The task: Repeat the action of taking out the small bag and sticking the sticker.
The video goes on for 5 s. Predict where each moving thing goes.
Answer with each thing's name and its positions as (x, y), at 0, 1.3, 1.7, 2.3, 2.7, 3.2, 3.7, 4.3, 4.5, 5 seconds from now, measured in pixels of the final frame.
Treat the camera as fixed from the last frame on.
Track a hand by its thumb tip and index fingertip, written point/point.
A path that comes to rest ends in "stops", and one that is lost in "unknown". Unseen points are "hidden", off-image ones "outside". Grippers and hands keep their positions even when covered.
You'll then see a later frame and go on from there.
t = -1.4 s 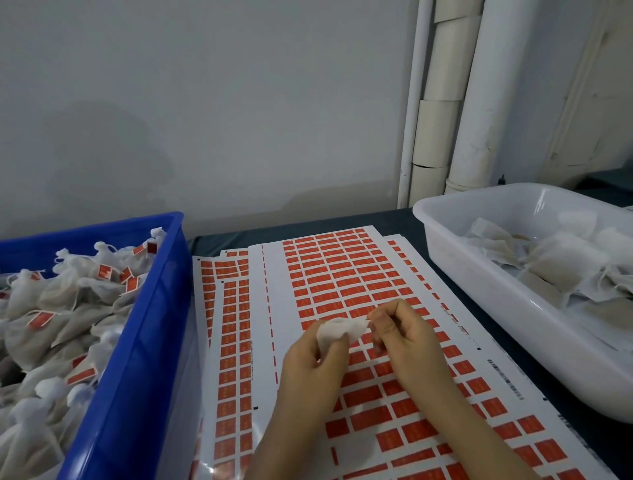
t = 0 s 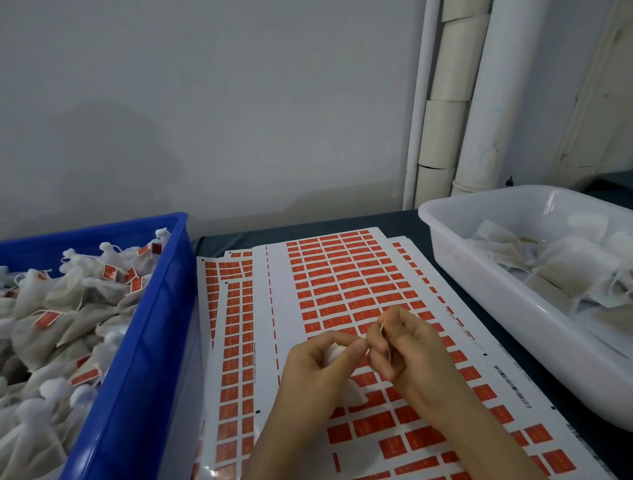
white drawstring tea bag: (344, 376) (339, 351) (335, 343) (329, 358) (329, 350) (325, 352) (356, 374) (335, 370) (332, 376) (343, 390)
left hand: (366, 333)/(374, 336) (330, 327)/(358, 350) (337, 319)/(354, 328) (330, 339)/(338, 339) (321, 329)/(322, 343) (326, 321)/(335, 313) (351, 342)/(359, 346) (329, 323)/(343, 327) (322, 321)/(335, 325) (343, 329)/(354, 332)
right hand: (383, 312)/(369, 340) (344, 348)/(350, 351) (334, 356)/(328, 351) (328, 362)/(323, 354) (333, 361)/(338, 355) (329, 363)/(332, 355) (356, 333)/(348, 335) (333, 351)/(339, 347) (334, 353)/(335, 357) (351, 336)/(339, 341)

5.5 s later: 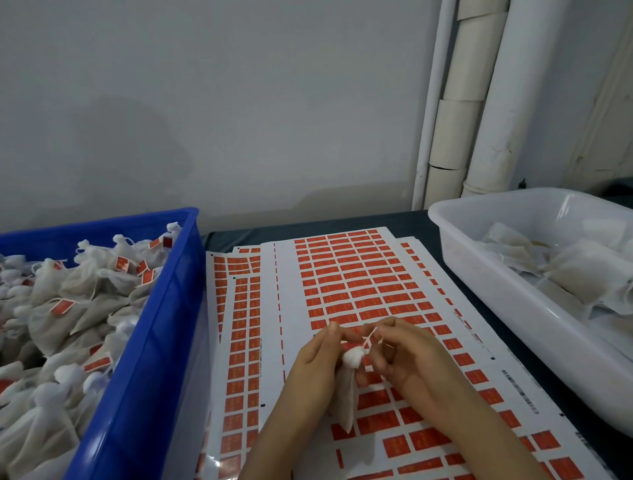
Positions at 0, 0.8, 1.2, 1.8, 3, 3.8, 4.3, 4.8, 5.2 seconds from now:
white drawstring tea bag: (347, 389) (344, 394) (316, 390) (305, 395) (300, 386) (301, 386) (300, 386) (293, 376) (271, 377)
sheet of red stickers: (363, 314) (363, 314) (363, 314) (364, 310) (350, 310) (351, 310) (350, 312) (353, 312) (366, 303)
left hand: (330, 319)/(358, 330) (354, 330)/(377, 337) (319, 320)/(329, 333) (292, 331)/(297, 334) (280, 330)/(282, 334) (283, 331)/(284, 335) (283, 331)/(283, 335) (267, 320)/(271, 324) (269, 316)/(276, 313)
right hand: (370, 329)/(358, 334) (399, 308)/(392, 314) (340, 350)/(355, 308) (331, 377)/(347, 310) (322, 397)/(315, 376) (320, 390)/(314, 385) (320, 395)/(315, 384) (316, 399)/(321, 396) (340, 349)/(350, 350)

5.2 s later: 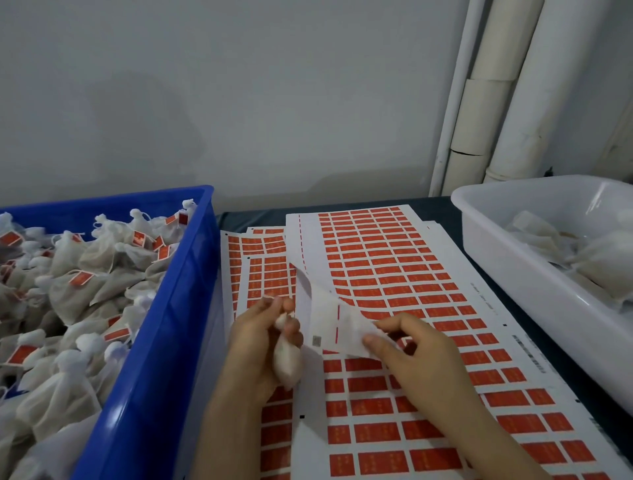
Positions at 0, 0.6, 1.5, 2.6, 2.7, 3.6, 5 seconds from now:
white drawstring tea bag: (287, 356) (348, 381) (343, 387) (330, 401) (340, 405) (330, 418) (363, 413)
red sticker label: hidden hidden hidden (403, 289) (396, 299) (395, 299) (380, 313)
left hand: (286, 295)/(292, 293) (362, 312)/(355, 315) (363, 325)/(350, 316) (341, 320)/(352, 300) (341, 315)/(362, 308) (373, 327)/(373, 287) (369, 306)/(386, 311)
right hand: (358, 331)/(369, 333) (374, 320)/(379, 299) (381, 322)/(379, 338) (400, 300)/(416, 288) (391, 308)/(410, 291) (399, 306)/(405, 269) (399, 317)/(390, 289)

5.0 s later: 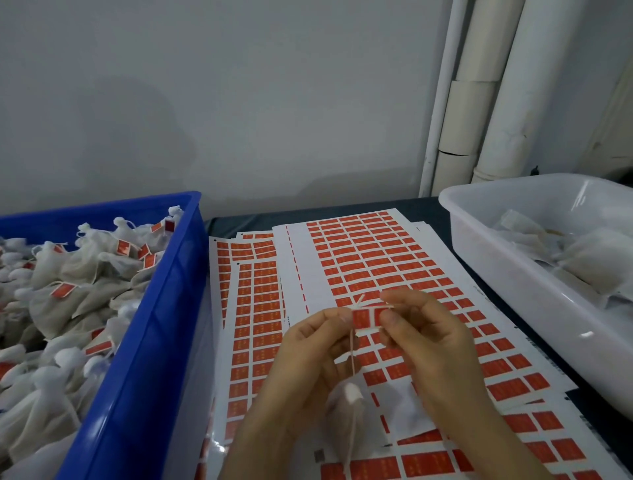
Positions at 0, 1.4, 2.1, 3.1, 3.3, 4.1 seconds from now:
right hand: (385, 322)/(376, 293) (379, 318)/(372, 305) (374, 319)/(369, 296) (373, 316)/(398, 306) (369, 316)/(388, 312) (379, 322)/(372, 316)

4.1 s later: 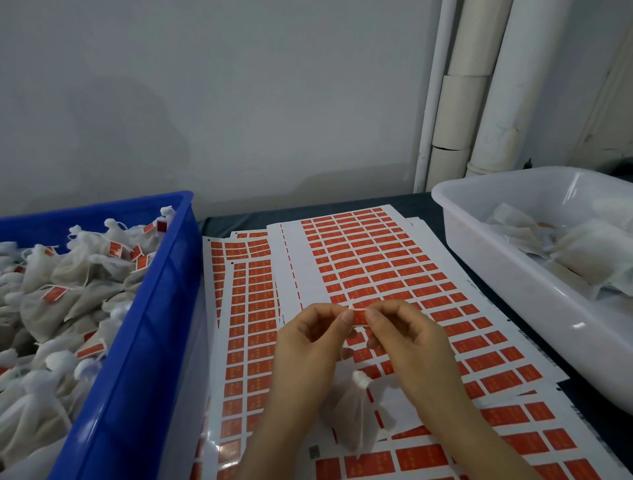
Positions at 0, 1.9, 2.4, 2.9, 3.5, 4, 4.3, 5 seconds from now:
white drawstring tea bag: (354, 412) (310, 336) hidden hidden hidden hidden hidden hidden
white drawstring tea bag: hidden (517, 239) (517, 239) (517, 239) (507, 233) (501, 235) (529, 211) (354, 314)
sheet of red stickers: (376, 291) (376, 291) (376, 291) (376, 291) (387, 309) (382, 313) (378, 316) (369, 324)
red sticker label: (359, 317) (305, 296) hidden hidden hidden hidden hidden hidden
left hand: (351, 310)/(359, 312) (318, 301)/(316, 297) (42, 228)/(40, 220) (345, 349)/(331, 302) (355, 411)/(315, 406) unknown
right hand: (370, 318)/(364, 312) (393, 293)/(377, 309) (383, 305)/(371, 319) (416, 295)/(396, 286) (519, 248)/(510, 232) (513, 232)/(506, 233) (544, 183)/(547, 174) (367, 266)/(371, 274)

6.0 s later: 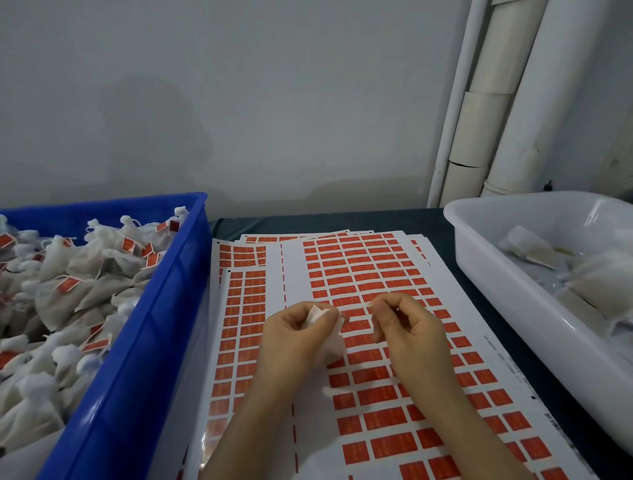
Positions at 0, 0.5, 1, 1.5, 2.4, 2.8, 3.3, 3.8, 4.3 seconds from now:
white drawstring tea bag: (327, 335) (337, 346) (337, 340) (331, 336) (322, 323) (332, 338) (328, 326) (327, 325) (350, 351)
left hand: (337, 306)/(334, 313) (365, 318)/(372, 321) (349, 329)/(352, 324) (351, 331)/(344, 332) (336, 326)/(328, 327) (336, 327)/(338, 316) (321, 316)/(327, 341) (332, 309)/(344, 310) (351, 333)/(356, 342)
right hand: (377, 302)/(368, 308) (382, 301)/(368, 316) (363, 313)/(356, 320) (347, 324)/(356, 329) (336, 347)/(332, 348) (335, 351)/(324, 339) (329, 346)/(334, 336) (329, 340)/(329, 338) (363, 330)/(347, 333)

